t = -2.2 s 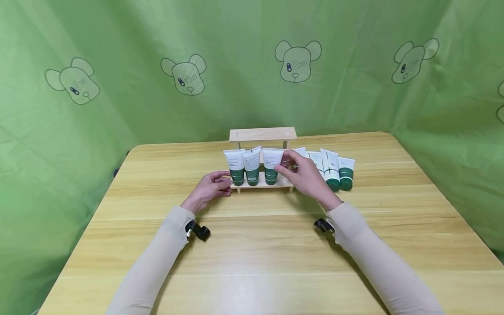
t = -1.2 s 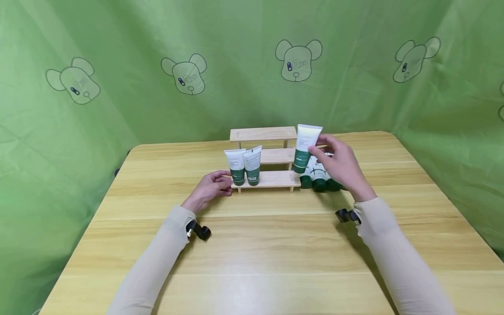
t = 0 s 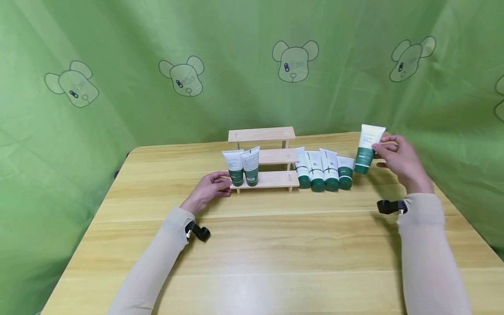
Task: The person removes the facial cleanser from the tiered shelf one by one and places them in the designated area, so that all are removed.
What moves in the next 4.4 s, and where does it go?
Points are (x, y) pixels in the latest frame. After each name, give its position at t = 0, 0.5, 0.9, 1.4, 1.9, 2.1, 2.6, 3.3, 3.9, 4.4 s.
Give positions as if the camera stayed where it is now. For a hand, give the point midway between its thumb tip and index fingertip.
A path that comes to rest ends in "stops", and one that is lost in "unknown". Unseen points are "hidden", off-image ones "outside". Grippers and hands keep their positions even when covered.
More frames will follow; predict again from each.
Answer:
white and green cleanser tube: (367, 148) (363, 162) (361, 169) stops
white and green cleanser tube: (250, 166) (250, 166) (250, 166) (250, 166) (250, 166) (250, 166) (250, 166) (251, 166) (256, 164) (290, 152)
right hand: (385, 143) (379, 157) (378, 162) (377, 164) (374, 153) (362, 146) (310, 144) (266, 161) (270, 160) (304, 148)

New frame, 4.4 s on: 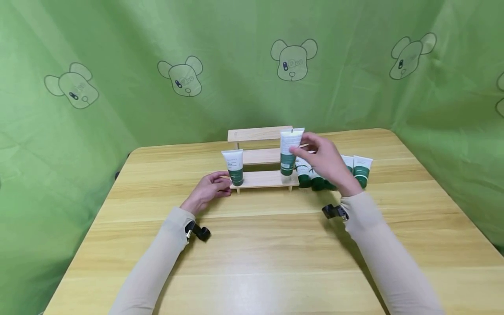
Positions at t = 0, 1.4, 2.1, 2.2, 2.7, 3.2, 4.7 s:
white and green cleanser tube: (289, 151) (380, 163) (376, 172) stops
right hand: (303, 146) (396, 155) (391, 166) (391, 166) (390, 148) (366, 128) (250, 163)

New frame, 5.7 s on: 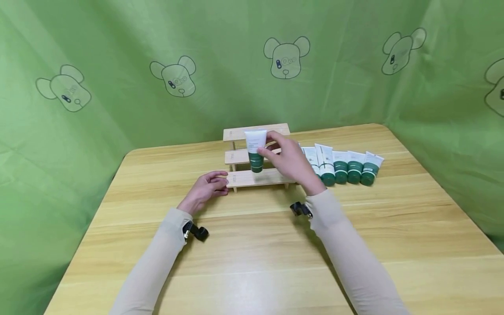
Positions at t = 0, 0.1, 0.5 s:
white and green cleanser tube: (256, 151) (262, 148) (297, 133)
right hand: (270, 146) (277, 143) (314, 128)

